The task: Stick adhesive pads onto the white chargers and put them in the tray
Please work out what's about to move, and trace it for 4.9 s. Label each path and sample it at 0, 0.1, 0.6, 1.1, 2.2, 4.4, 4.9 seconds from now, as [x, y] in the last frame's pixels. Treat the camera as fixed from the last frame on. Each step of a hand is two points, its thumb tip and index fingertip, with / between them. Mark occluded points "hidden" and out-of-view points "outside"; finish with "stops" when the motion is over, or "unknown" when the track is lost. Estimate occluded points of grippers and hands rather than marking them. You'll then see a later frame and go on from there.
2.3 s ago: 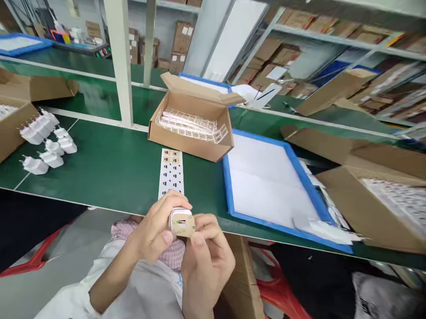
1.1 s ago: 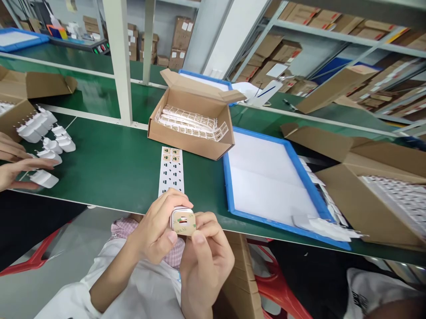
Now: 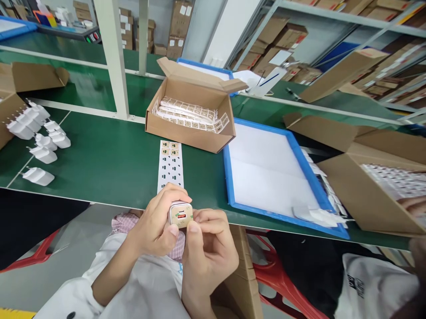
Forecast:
white USB charger: [179, 213] [179, 213] [180, 213] [178, 212] [181, 210] [284, 194] [310, 201]
left hand: [183, 230]/[192, 203] [183, 232]/[191, 203] [172, 228]/[190, 203] [167, 223]/[187, 201] [169, 213]/[190, 201] unknown
right hand: [189, 217]/[188, 230] [190, 217]/[190, 229] [173, 214]/[180, 204] [175, 209]/[178, 203] [195, 195]/[194, 215] [279, 192]/[287, 187] [306, 200]/[316, 197]

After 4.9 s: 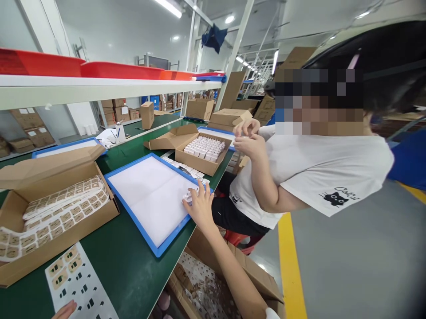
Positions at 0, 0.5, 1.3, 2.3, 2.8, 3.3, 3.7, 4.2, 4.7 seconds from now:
tan adhesive pad: hidden hidden hidden hidden hidden [88, 280] outside outside outside
white pad backing sheet: [80, 291] [89, 312] outside outside outside outside outside stops
right hand: [187, 198]/[188, 192] [190, 196]/[195, 185] [91, 290]/[76, 283] [83, 281]/[89, 280] [91, 282]/[93, 288] [86, 289]/[96, 293] outside unknown

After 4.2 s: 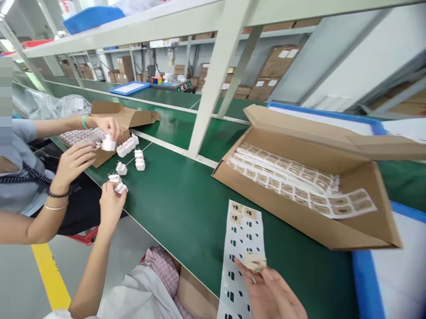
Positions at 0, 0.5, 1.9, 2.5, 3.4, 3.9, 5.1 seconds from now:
white USB charger: [120, 188] [127, 187] outside outside [257, 317] [242, 285] [250, 299]
tan adhesive pad: [246, 271] [251, 272] outside outside outside outside [252, 303]
left hand: [125, 189]/[120, 185] [134, 188]/[129, 181] outside/[272, 309] outside outside/[266, 299] [213, 302]/[241, 267] [252, 313]/[266, 299]

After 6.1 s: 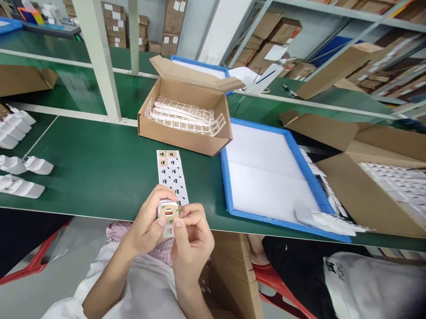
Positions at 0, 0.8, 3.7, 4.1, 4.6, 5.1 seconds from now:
white USB charger: [168, 211] [168, 209] [191, 223] [220, 227] [202, 213] [199, 214]
tan adhesive pad: [169, 212] [168, 210] [191, 225] [219, 230] [202, 214] [199, 215]
left hand: [167, 216]/[176, 203] [159, 216]/[175, 202] [187, 208]/[191, 213] [244, 245]/[235, 227] [198, 188]/[216, 216] [204, 206]/[212, 209]
right hand: [176, 216]/[175, 228] [176, 205]/[169, 205] [211, 219]/[193, 213] [221, 213]/[213, 211] [200, 205]/[197, 203] [199, 204]/[190, 204]

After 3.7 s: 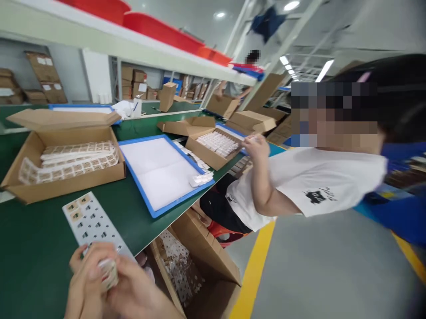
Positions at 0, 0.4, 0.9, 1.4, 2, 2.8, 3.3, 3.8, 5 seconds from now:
white USB charger: [107, 273] [127, 255] [102, 258] [104, 260] [189, 186] hidden hidden hidden hidden
tan adhesive pad: [108, 275] [127, 259] [102, 259] [104, 261] hidden hidden hidden hidden hidden
white pad backing sheet: [99, 234] [99, 234] [99, 234] [99, 234] [100, 243] [114, 246] [109, 252] [105, 255] [73, 243]
left hand: [98, 260]/[112, 257] [142, 257]/[133, 246] [76, 245]/[117, 249] [94, 254]/[114, 244] [73, 264]/[88, 257] [92, 257]/[88, 239] [91, 255]/[80, 221] [89, 258]/[73, 222] outside
right hand: [116, 255]/[109, 259] [123, 241]/[124, 240] [100, 251]/[106, 246] [102, 249]/[101, 252] [182, 188]/[187, 183] [81, 222]/[75, 216] [85, 223]/[81, 226] [74, 227]/[82, 230] unknown

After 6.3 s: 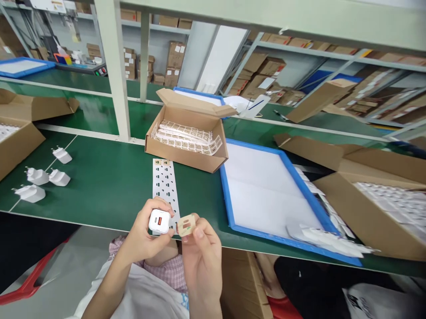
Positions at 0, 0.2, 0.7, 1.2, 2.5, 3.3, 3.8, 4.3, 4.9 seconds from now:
white USB charger: [159, 222] [155, 219] hidden hidden [180, 220] stops
tan adhesive pad: [186, 225] [188, 226] [178, 219] [175, 209] [197, 228] [194, 232] [184, 229] stops
right hand: [198, 224]/[193, 244] [198, 224]/[193, 241] [191, 219]/[186, 228] [187, 210]/[181, 215] [204, 228]/[199, 247] [205, 233]/[200, 252] [194, 227]/[191, 249] [195, 227]/[191, 247] [194, 227]/[191, 245]

